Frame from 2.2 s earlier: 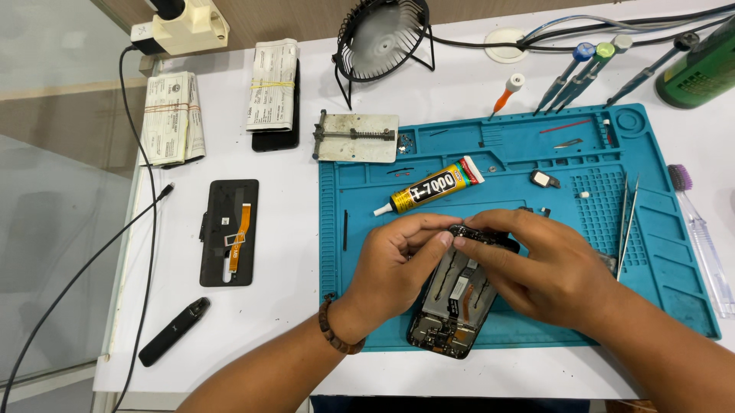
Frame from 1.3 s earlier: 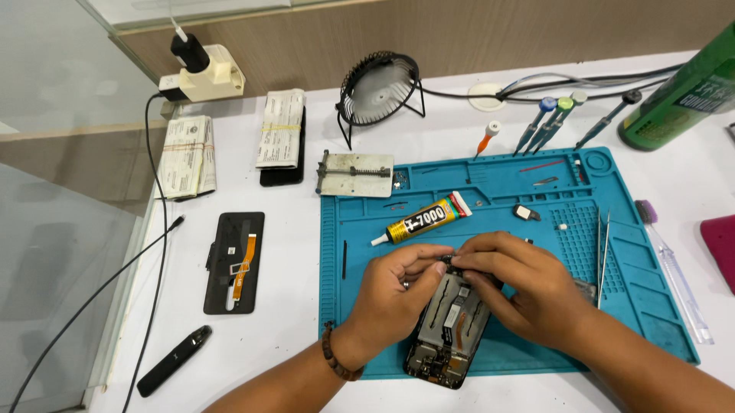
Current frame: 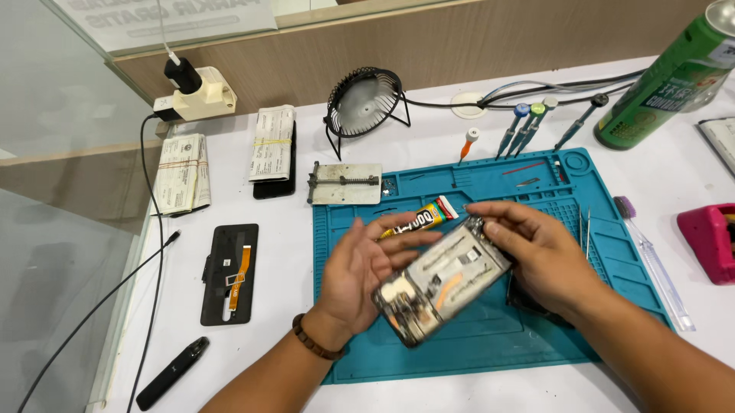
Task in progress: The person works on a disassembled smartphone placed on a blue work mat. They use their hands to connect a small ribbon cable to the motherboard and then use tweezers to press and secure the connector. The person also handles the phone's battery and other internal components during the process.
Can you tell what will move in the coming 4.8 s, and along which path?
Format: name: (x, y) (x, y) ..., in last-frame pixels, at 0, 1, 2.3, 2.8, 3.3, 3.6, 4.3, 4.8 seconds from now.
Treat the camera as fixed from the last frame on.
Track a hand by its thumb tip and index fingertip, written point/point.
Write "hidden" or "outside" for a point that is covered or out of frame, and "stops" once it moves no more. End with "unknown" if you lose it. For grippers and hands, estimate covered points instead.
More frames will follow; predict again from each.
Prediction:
disassembled smartphone: (443, 280) (393, 217) (362, 208) (367, 209) stops
metal tweezers: (585, 237) (585, 237) (507, 225) (497, 231) (504, 237) (502, 238) (507, 246) (510, 239)
left hand: (356, 216)/(416, 213) (431, 273)/(397, 209) (393, 259)/(366, 203) (400, 259)/(369, 206) (403, 260)/(369, 201) (405, 261)/(370, 206) (411, 263)/(371, 205) (413, 262)/(373, 208)
right hand: (485, 229)/(471, 209) (471, 265)/(461, 238) (526, 231)/(525, 222) (467, 249)/(479, 236) (465, 256)/(479, 241) (460, 257)/(472, 245) (456, 261)/(472, 249) (464, 257)/(476, 245)

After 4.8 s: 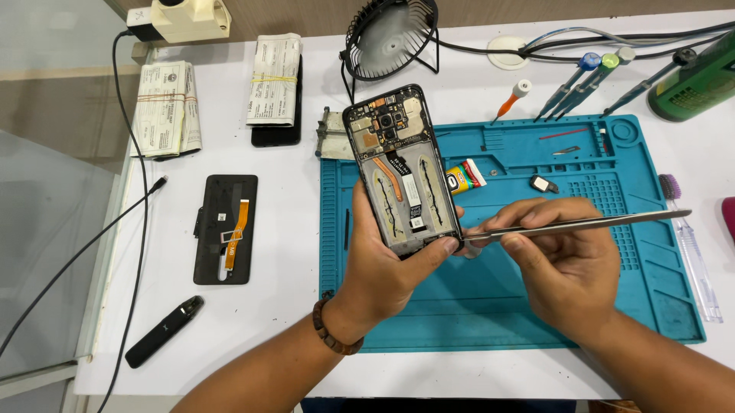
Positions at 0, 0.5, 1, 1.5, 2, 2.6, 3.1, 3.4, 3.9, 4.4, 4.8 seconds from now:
disassembled smartphone: (403, 173) (402, 175) (391, 169) (404, 178) (416, 187) stops
metal tweezers: (578, 225) (577, 223) (472, 222) (486, 259) hidden hidden hidden hidden hidden hidden hidden
left hand: (452, 241)/(405, 171) (452, 241)/(407, 177) (445, 239)/(394, 169) (453, 247)/(400, 177) (461, 258)/(411, 186) (455, 253)/(414, 188) (455, 250)/(414, 183) (453, 253)/(401, 178) (452, 253)/(407, 179) (452, 256)/(397, 180) (453, 255)/(399, 185)
right hand: (510, 239)/(529, 226) (513, 237)/(530, 224) (470, 250)/(497, 247) (494, 245)/(484, 224) (476, 259)/(477, 248) (477, 257)/(480, 243) (473, 256)/(475, 246) (470, 254)/(474, 245) stops

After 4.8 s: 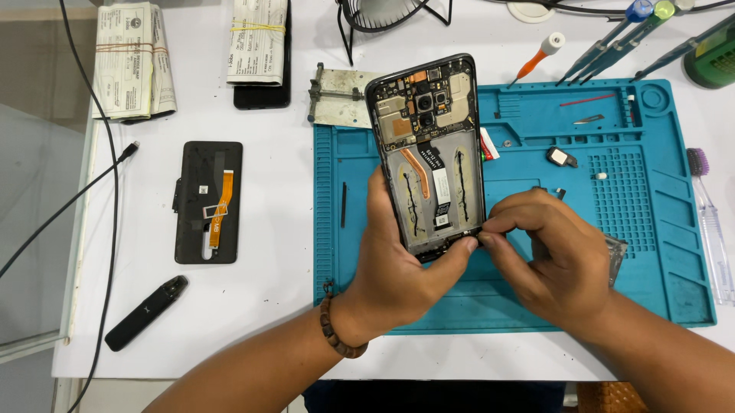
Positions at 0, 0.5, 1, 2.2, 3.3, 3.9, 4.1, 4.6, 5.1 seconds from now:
disassembled smartphone: (428, 157) (405, 144) (392, 138) (417, 149) (423, 152) stops
metal tweezers: hidden hidden (509, 201) (619, 225) (618, 248) (616, 285) (611, 292) (616, 288) (618, 293)
left hand: (469, 241)/(408, 158) (457, 225)/(405, 149) (450, 224)/(389, 136) (465, 229)/(414, 145) (472, 235)/(416, 139) (469, 234)/(422, 150) (470, 232)/(422, 152) (469, 232)/(419, 149) (468, 235)/(419, 145)
right hand: (486, 232)/(491, 227) (487, 243)/(499, 224) (517, 218)/(525, 224) (533, 240)/(548, 225) (519, 248)/(530, 239) (513, 264)/(522, 258) stops

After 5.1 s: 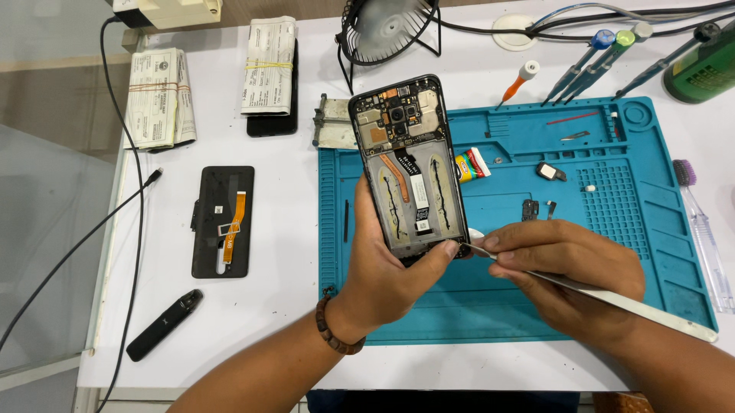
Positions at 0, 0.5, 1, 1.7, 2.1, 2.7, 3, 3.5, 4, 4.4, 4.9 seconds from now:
disassembled smartphone: (409, 170) (415, 160) (417, 161) (421, 167) (418, 171) (422, 168) (422, 170) (422, 170) (419, 170) (412, 166) (431, 172)
metal tweezers: (591, 291) (593, 295) (572, 325) (564, 339) (563, 342) (558, 345) (552, 347) (551, 349) (538, 344) (529, 336) (509, 243)
left hand: (451, 241)/(407, 163) (448, 239)/(412, 166) (453, 250)/(402, 165) (455, 255)/(396, 173) (454, 257)/(403, 179) (452, 258)/(395, 173) (449, 259)/(401, 177) (450, 257)/(410, 181) (448, 252)/(418, 189) (442, 245)/(405, 167) (454, 252)/(414, 166)
right hand: (493, 271)/(501, 264) (497, 268)/(506, 261) (497, 288)/(501, 274) (493, 305)/(496, 283) (497, 306)/(495, 284) (495, 308)/(495, 289) (495, 307)/(494, 293) (492, 308)/(494, 291) (484, 304)/(487, 289) (479, 296)/(479, 280) (492, 250)/(477, 245)

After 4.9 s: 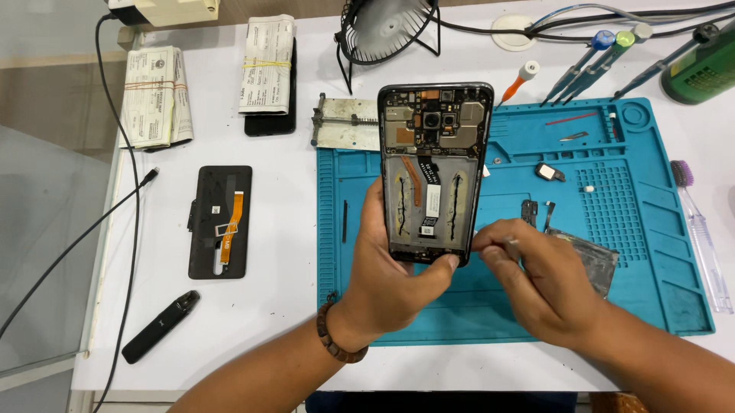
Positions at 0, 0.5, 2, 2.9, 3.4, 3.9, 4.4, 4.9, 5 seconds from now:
disassembled smartphone: (432, 173) (444, 175) (449, 177) (421, 162) (412, 160) (409, 160) (400, 161) stops
metal tweezers: (509, 244) (501, 251) (500, 253) (636, 211) (576, 288) (563, 297) (539, 314) stops
left hand: (454, 253)/(415, 167) (459, 253)/(432, 181) (463, 255)/(442, 196) (456, 240)/(430, 184) (450, 240)/(422, 181) (450, 239)/(419, 181) (444, 236)/(413, 188) (440, 237)/(410, 195) (440, 237)/(410, 195)
right hand: (492, 251)/(477, 246) (477, 259)/(482, 255) (478, 258)/(485, 257) (574, 221)/(532, 236) (505, 264)/(503, 251) (494, 261)/(483, 253) (485, 274)/(472, 261) (480, 274)/(469, 264) (477, 275)/(470, 265)

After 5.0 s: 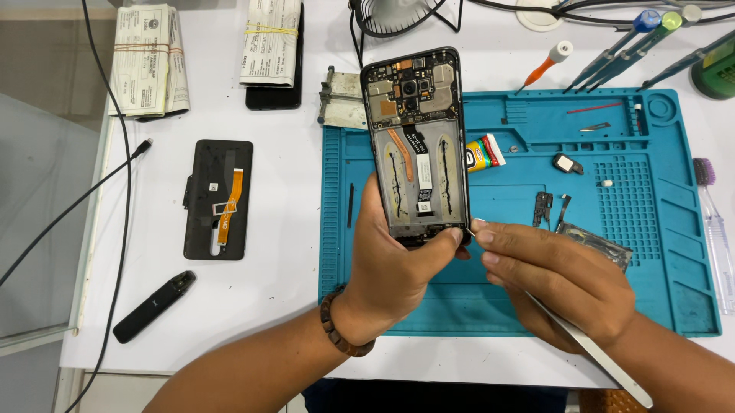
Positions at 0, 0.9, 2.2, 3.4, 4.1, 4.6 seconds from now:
disassembled smartphone: (417, 146) (436, 152) (454, 162) (513, 170) (481, 218) (470, 195)
metal tweezers: (560, 318) (559, 212) (536, 217) (602, 160) stops
left hand: (457, 228)/(427, 181) (477, 244)/(434, 183) (483, 247)/(448, 196) (492, 250)/(457, 146) (454, 206)/(464, 161) (448, 202)/(442, 148)
right hand: (494, 271)/(489, 260) (500, 237)/(500, 223) (493, 241)/(498, 240) (612, 131)/(593, 119) (516, 210)/(494, 177) (580, 281)/(600, 211)

